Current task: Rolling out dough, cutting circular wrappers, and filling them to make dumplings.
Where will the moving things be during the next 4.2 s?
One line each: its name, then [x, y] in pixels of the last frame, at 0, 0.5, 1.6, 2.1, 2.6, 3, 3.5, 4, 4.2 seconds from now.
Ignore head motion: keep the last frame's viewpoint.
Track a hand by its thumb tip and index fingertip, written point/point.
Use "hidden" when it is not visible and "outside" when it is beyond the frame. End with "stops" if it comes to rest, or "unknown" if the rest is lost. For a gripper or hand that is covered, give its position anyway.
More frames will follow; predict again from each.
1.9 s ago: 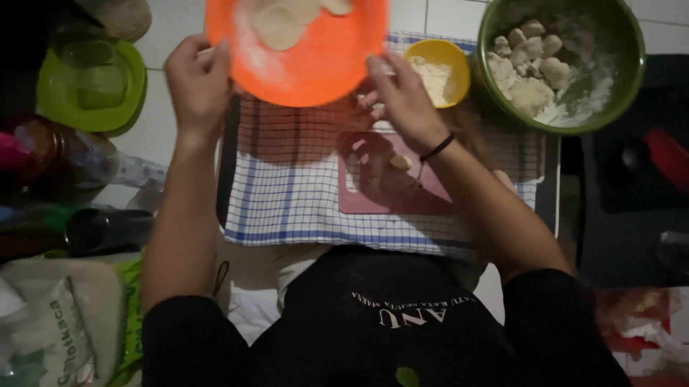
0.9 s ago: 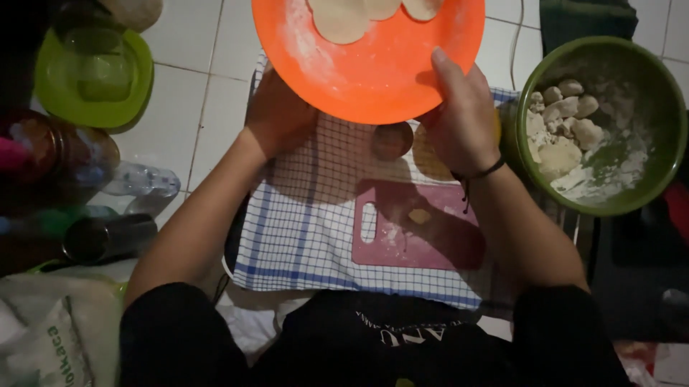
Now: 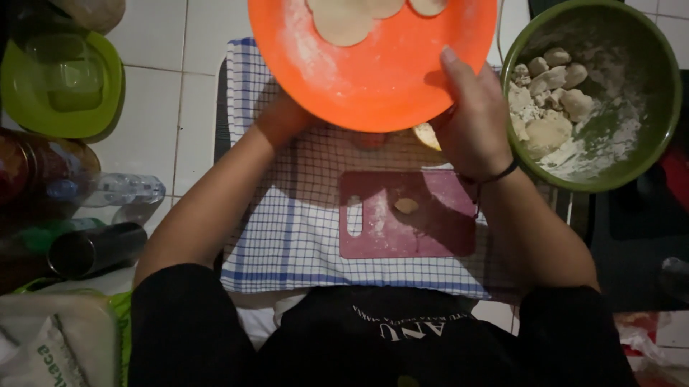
orange plate with dough wrappers: [372, 30] [340, 41] [301, 80] [309, 84] [299, 85] stops
large green bowl of dough: [591, 95] [591, 95] [591, 95] [591, 95] [591, 95] [619, 100] [645, 99] [688, 101] [679, 100]
left hand: [297, 151]/[289, 122] [297, 155]/[284, 124] [262, 87]/[223, 45] [239, 94]/[210, 52] [237, 79]/[227, 37] [435, 94]/[467, 62] [519, 103]/[541, 83] [523, 107]/[533, 71] [513, 90]/[530, 67]
right hand: [454, 60]/[437, 50] [405, 104]/[416, 68] [351, 111]/[355, 102] [358, 122]/[342, 118] [469, 184]/[469, 147] [658, 167]/[651, 144] [641, 170]/[659, 140] [668, 174]/[688, 142] [659, 169]/[676, 138]

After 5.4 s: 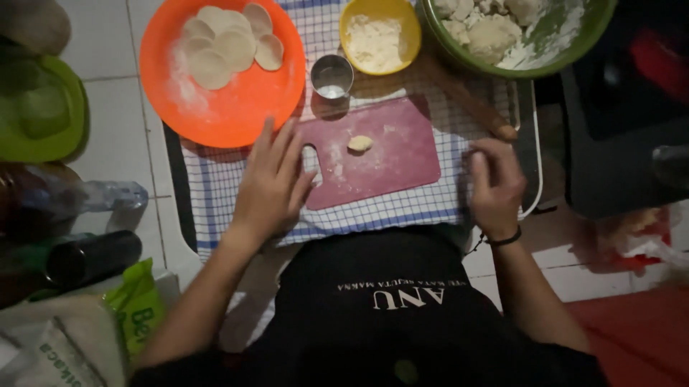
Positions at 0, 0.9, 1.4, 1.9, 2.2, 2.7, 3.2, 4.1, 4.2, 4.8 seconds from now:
small piece of dough: [360, 143] [360, 143] [350, 150] hidden hidden hidden hidden hidden hidden [353, 121]
left hand: [318, 169]/[304, 134] [258, 197]/[234, 162] [346, 160]/[351, 145] [353, 162]/[353, 153] [362, 157]/[360, 153] [362, 160]/[361, 156] [348, 156]/[350, 154] [353, 132]/[368, 101] [347, 122]/[366, 100] [341, 106]/[362, 94]
right hand: [475, 152]/[470, 145] [428, 159]/[436, 123] [352, 160]/[344, 144] [359, 155]/[345, 140] [360, 153]/[345, 141] [357, 152]/[348, 146] [361, 138]/[345, 125] [355, 120]/[349, 127] [349, 127]/[341, 127] [349, 143]/[337, 118]

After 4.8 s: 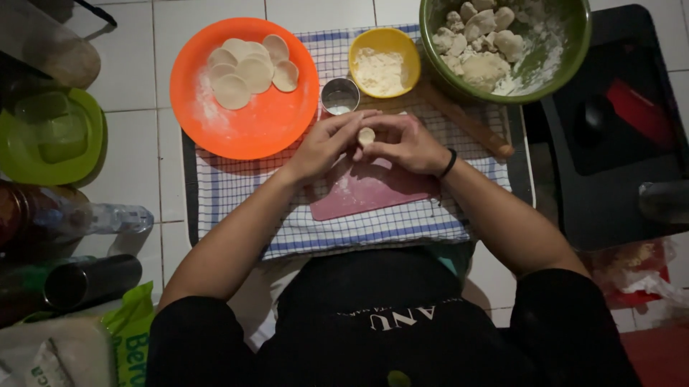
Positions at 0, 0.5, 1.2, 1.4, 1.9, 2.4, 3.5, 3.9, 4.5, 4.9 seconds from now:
right hand: [364, 152]/[353, 129] [366, 130]/[353, 128] [360, 142]/[349, 139] [355, 153]/[344, 133] [361, 157]/[352, 138] [360, 155]/[350, 137] [362, 134]/[354, 124] [356, 144]/[350, 138] [366, 132]/[351, 133] [357, 158]/[349, 142]

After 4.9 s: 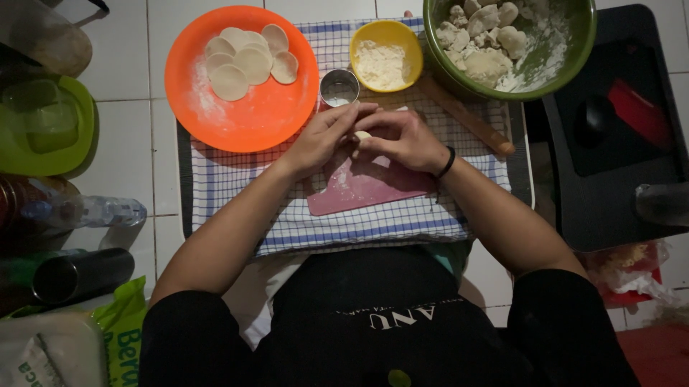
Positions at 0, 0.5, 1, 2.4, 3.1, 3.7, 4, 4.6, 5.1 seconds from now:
left hand: [353, 104]/[378, 105] [357, 105]/[381, 103] [353, 108]/[374, 104] [354, 106]/[377, 101] [354, 108]/[375, 103] [352, 107]/[375, 104] [354, 107]/[378, 105] [361, 126]/[377, 122] [355, 110]/[380, 103]
right hand: [359, 154]/[351, 136] [365, 137]/[355, 133] [360, 153]/[349, 128] [364, 131]/[351, 120] [359, 151]/[352, 141] [357, 154]/[350, 147] [362, 150]/[354, 141] [365, 145]/[357, 144] [370, 141]/[357, 132]

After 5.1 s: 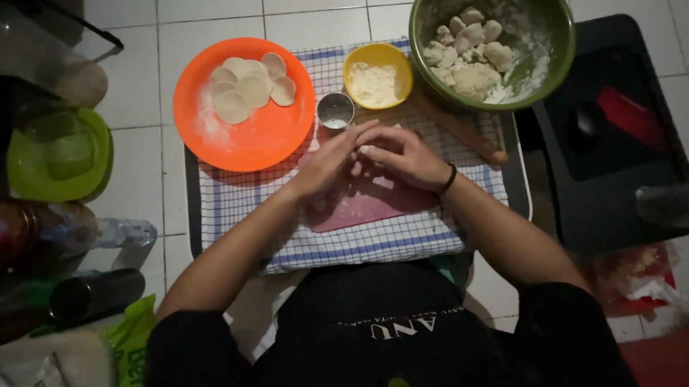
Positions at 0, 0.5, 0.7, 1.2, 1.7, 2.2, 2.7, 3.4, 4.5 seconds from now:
left hand: [350, 131]/[374, 123] [354, 130]/[383, 129] [352, 126]/[382, 123] [349, 134]/[374, 133] [357, 130]/[387, 134] [354, 129]/[387, 128] [351, 120]/[382, 116] [347, 127]/[373, 124] [345, 122]/[376, 122]
right hand: [365, 158]/[353, 151] [357, 157]/[344, 151] [360, 150]/[350, 141] [364, 162]/[353, 145] [367, 147]/[359, 156] [366, 149]/[352, 141] [358, 154]/[352, 145] [361, 151]/[348, 126] [361, 153]/[349, 140]

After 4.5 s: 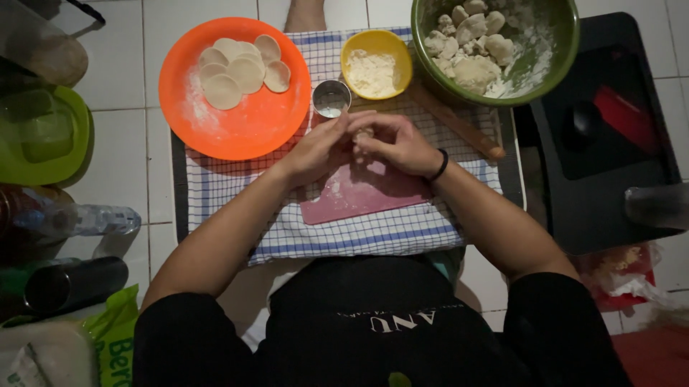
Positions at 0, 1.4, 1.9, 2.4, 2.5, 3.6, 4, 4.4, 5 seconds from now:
right hand: [359, 142]/[347, 128] [364, 123]/[348, 115] [360, 128]/[346, 131] [366, 119]/[345, 126] [359, 128]/[345, 127] [356, 139]/[349, 144] [352, 142]/[344, 124] [357, 136]/[348, 131] [359, 138]/[345, 117]

